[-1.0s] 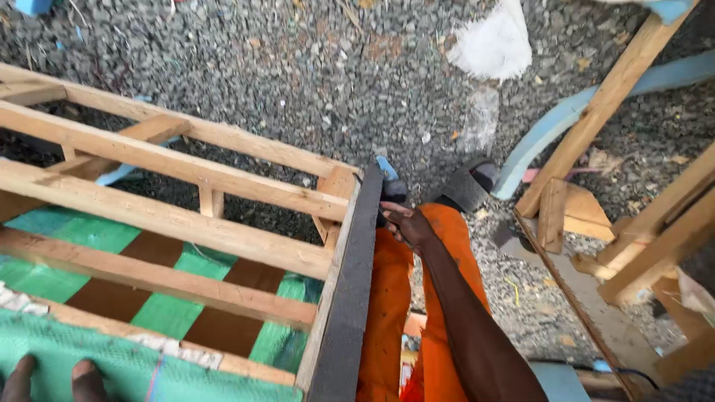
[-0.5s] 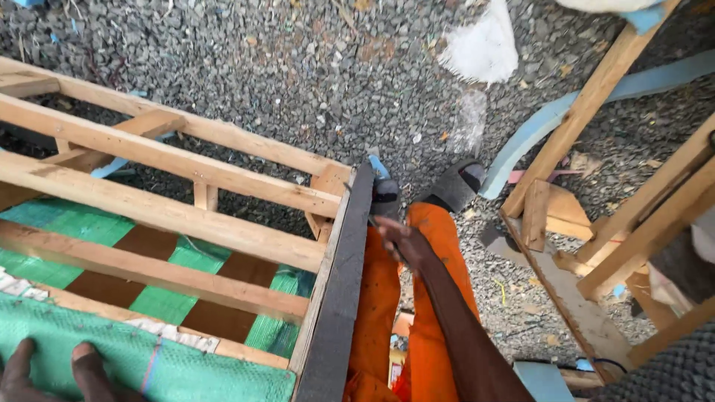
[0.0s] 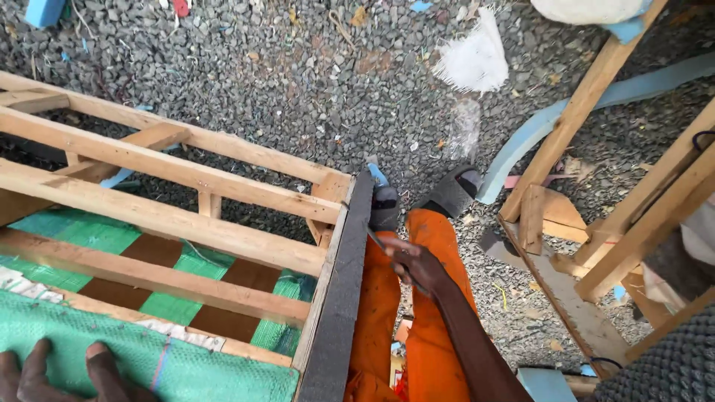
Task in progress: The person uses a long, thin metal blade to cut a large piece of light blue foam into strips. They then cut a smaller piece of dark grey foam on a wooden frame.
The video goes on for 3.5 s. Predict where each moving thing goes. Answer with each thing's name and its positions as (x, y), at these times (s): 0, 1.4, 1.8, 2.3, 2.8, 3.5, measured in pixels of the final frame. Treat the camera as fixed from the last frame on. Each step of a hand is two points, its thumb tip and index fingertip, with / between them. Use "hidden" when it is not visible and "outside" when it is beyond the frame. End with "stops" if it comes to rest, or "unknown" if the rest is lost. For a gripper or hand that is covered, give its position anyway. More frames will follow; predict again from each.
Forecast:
long thin metal blade: (379, 242) (383, 272) (383, 278) (378, 275) (373, 271) (385, 310)
left hand: (99, 349)/(38, 344) (101, 340)/(56, 339) stops
right hand: (389, 249)/(378, 239) (400, 280)/(383, 267) (398, 292)/(382, 275) (387, 280)/(376, 270) (377, 272)/(367, 263) (398, 316)/(381, 302)

